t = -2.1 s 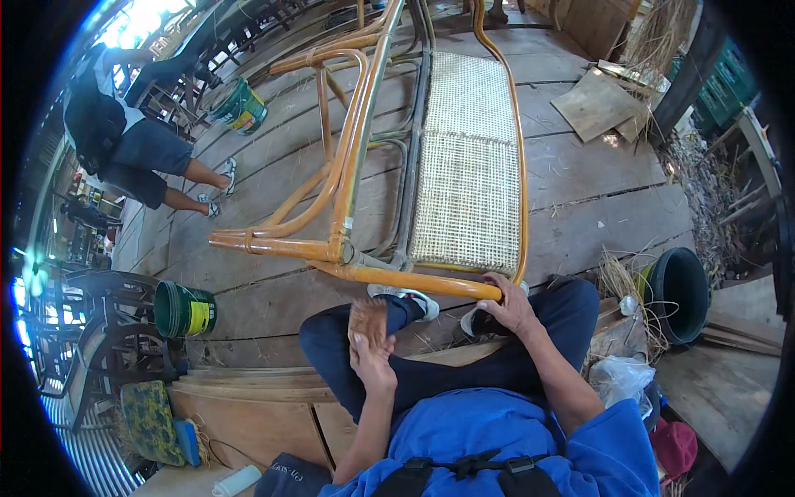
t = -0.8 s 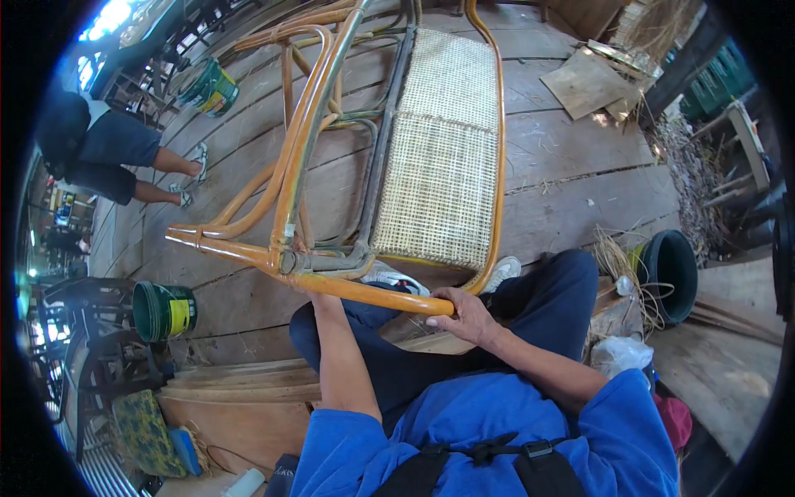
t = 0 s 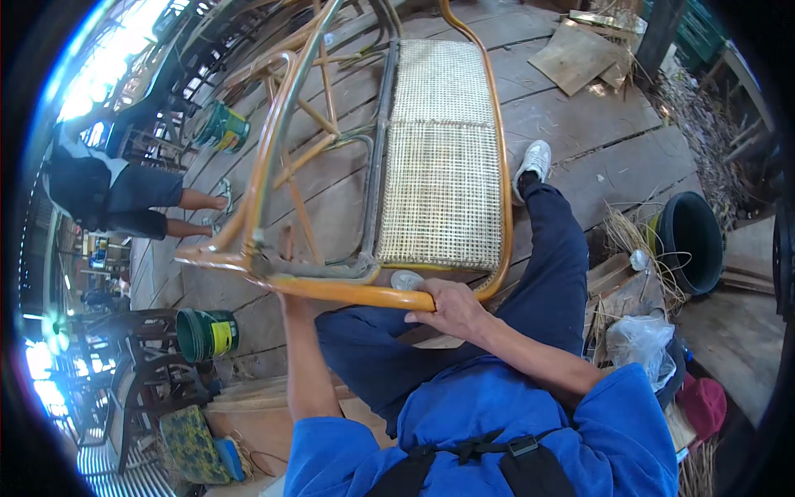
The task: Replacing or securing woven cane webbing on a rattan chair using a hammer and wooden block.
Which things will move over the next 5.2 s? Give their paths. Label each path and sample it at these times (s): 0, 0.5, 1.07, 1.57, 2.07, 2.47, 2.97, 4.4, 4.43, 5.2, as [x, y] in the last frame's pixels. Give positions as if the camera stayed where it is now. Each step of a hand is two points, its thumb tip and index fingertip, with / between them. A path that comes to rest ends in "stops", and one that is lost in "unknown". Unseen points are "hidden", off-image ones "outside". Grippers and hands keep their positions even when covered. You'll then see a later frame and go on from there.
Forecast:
rattan chair with woven cane panel: [393, 144] [385, 166] [386, 164] [399, 171] [397, 164] [397, 164] [397, 164] [405, 155] [408, 154] [397, 148]
toothed wooden block: [286, 241] [228, 261] [247, 283] [270, 276] [230, 202] [280, 381] [205, 317] [394, 304] [392, 301] [409, 281]
hammer with dark wrapped handle: hidden hidden hidden hidden [586, 334] hidden hidden [530, 268] [531, 266] [509, 285]
left hand: [271, 262]/[278, 256] [239, 286]/[247, 278] [250, 329]/[259, 319] [273, 310]/[283, 290] [253, 326]/[260, 310] [271, 401]/[273, 384] [189, 355]/[167, 314] [372, 324]/[403, 320] [370, 324]/[400, 316] [352, 308]/[415, 305]
right hand: [407, 321]/[414, 292] [351, 373]/[347, 337] [370, 390]/[351, 352] [425, 369]/[418, 327] [607, 336]/[603, 345] [584, 371]/[583, 373] [600, 369]/[605, 368] [523, 239]/[523, 243] [524, 238]/[524, 242] [496, 266]/[497, 268]

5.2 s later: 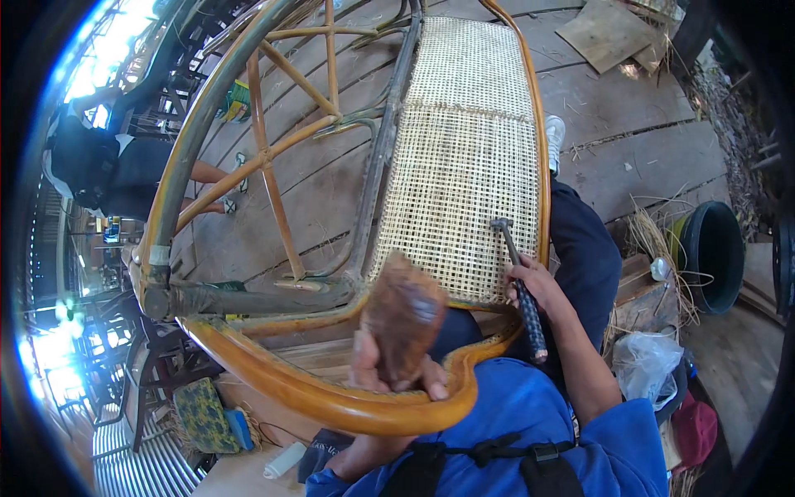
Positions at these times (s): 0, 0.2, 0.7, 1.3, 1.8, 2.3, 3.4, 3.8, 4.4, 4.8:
rattan chair with woven cane panel: [404, 132] [384, 124] [392, 121] [377, 162] [357, 202] [453, 128] stops
toothed wooden block: [402, 317] [445, 283] [367, 95] [349, 80] [399, 140] [406, 104] [445, 343] [307, 315] [406, 141] [421, 136]
hammer with dark wrapped handle: [520, 286] [524, 272] [514, 260] [515, 293] [522, 328] [504, 246] [629, 369] [505, 387] [433, 221] [464, 263]
left hand: [340, 346]/[408, 344] [395, 278]/[433, 283] [360, 100]/[364, 108] [328, 81]/[333, 96] [393, 130]/[396, 128] [403, 105]/[393, 110] [434, 345]/[421, 320] [298, 321]/[282, 304] [404, 129]/[399, 123] [407, 129]/[397, 121]
right hand: [509, 265]/[509, 266] [516, 267]/[516, 267] [507, 257]/[507, 256] [515, 352]/[507, 322] [519, 366]/[517, 350] [497, 263]/[498, 261] [619, 358]/[633, 343] [514, 420]/[525, 407] [420, 231]/[421, 234] [446, 235]/[455, 237]

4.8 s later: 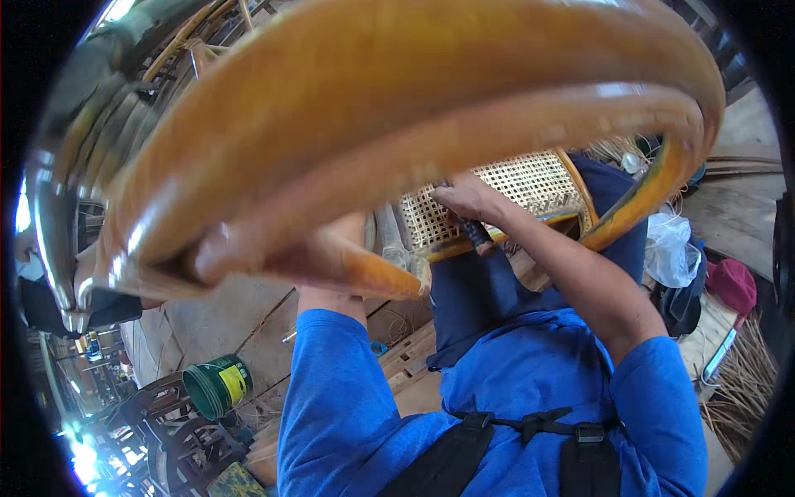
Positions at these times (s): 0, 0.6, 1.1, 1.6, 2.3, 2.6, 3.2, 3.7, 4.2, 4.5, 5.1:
toothed wooden block: [380, 119] [397, 106] hidden hidden hidden hidden hidden hidden hidden hidden hidden
hammer with dark wrapped handle: [465, 219] [487, 120] hidden hidden hidden hidden hidden hidden hidden hidden hidden
left hand: [367, 114]/[353, 113] [388, 75]/[374, 75] [388, 85]/[376, 88] [372, 83]/[360, 81] [392, 99]/[381, 89] [399, 95]/[387, 82] [400, 90]/[391, 76] [401, 96]/[390, 86] [403, 89]/[395, 85] [404, 88]/[399, 87] [409, 84]/[409, 89]
right hand: [440, 193]/[447, 196] [480, 129]/[490, 138] [484, 154]/[484, 159] unknown

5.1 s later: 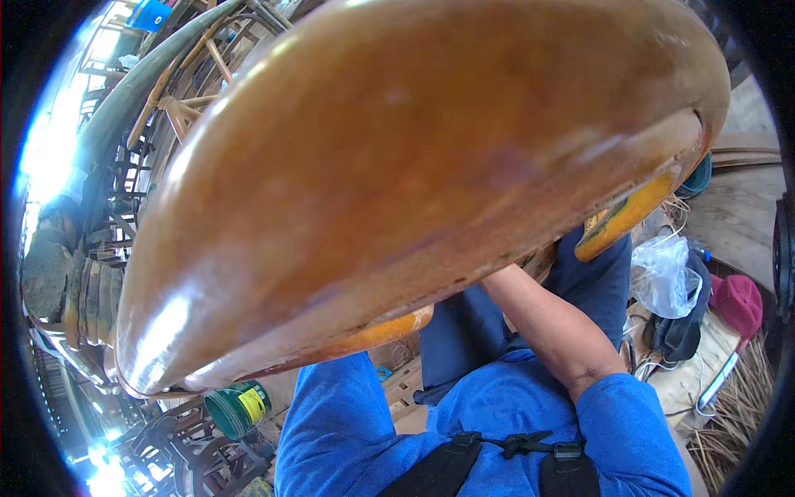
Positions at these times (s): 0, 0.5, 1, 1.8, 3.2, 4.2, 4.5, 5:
toothed wooden block: hidden hidden hidden hidden [374, 174] [387, 184] [383, 192] [387, 191]
hammer with dark wrapped handle: hidden [454, 268] [438, 248] [441, 225] [452, 252] [454, 262] [471, 271] [463, 267]
left hand: [371, 132]/[375, 134] [374, 152]/[369, 141] [377, 146]/[373, 135] [384, 160]/[378, 149] [386, 172]/[376, 159] [398, 180]/[388, 169] [397, 183]/[387, 172] [398, 189]/[386, 175]
right hand: [412, 201]/[410, 214] [431, 218]/[431, 234] [423, 217]/[423, 231] [435, 226]/[434, 241] [450, 263]/[452, 277] [451, 270]/[453, 283] [471, 282]/[472, 292] [463, 283]/[463, 292]

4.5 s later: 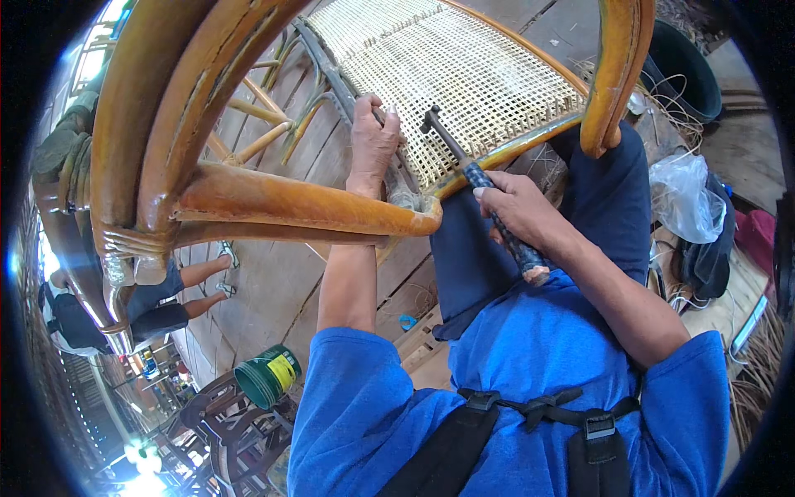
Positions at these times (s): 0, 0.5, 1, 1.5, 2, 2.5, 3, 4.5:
toothed wooden block: [381, 119] [388, 120] [393, 120] [394, 134] [401, 133] [386, 120] [366, 109] [380, 101]
hammer with dark wrapped handle: [477, 180] [468, 177] [472, 183] [490, 185] [480, 199] [486, 177] [476, 171] [460, 152]
left hand: [394, 108]/[384, 100] [398, 117]/[384, 106] [402, 116]/[390, 107] [404, 125]/[388, 118] [412, 131]/[398, 121] [393, 114]/[381, 102] [379, 102]/[365, 92] [394, 95]/[383, 87]
right hand: [478, 191]/[481, 203] [470, 193]/[471, 204] [475, 199]/[474, 207] [499, 203]/[496, 209] [489, 217]/[485, 223] [493, 195]/[489, 198] [481, 185]/[478, 193] [460, 162]/[462, 176]

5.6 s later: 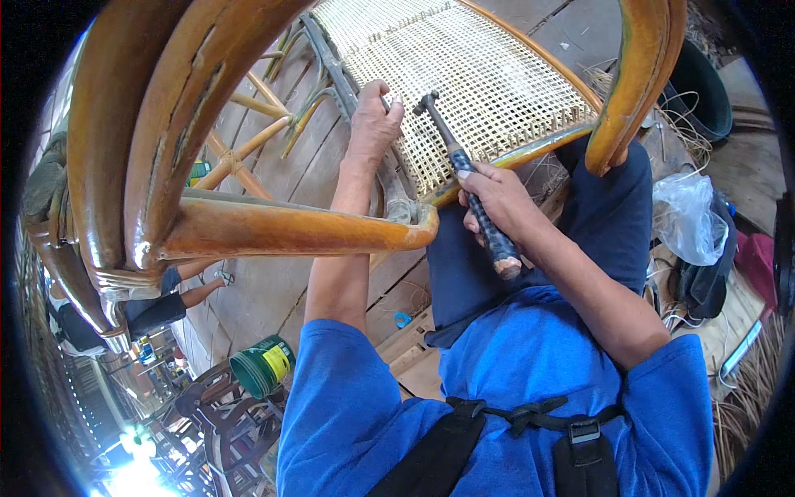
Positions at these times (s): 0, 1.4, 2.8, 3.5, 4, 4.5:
toothed wooden block: [386, 106] [392, 99] [389, 110] [395, 120] [408, 122] [404, 133]
hammer with dark wrapped handle: [462, 164] [469, 159] [483, 177] [491, 190] [488, 195] [500, 196]
left hand: [398, 104]/[387, 93] [398, 96]/[384, 84] [407, 105]/[391, 98] [410, 115]/[396, 110] [416, 119]/[401, 111] [419, 128]/[405, 123]
right hand: [462, 177]/[462, 190] [466, 171]/[467, 182] [487, 194]/[483, 196] [496, 209]/[491, 214] [495, 211]/[489, 216] [507, 218]/[496, 210]

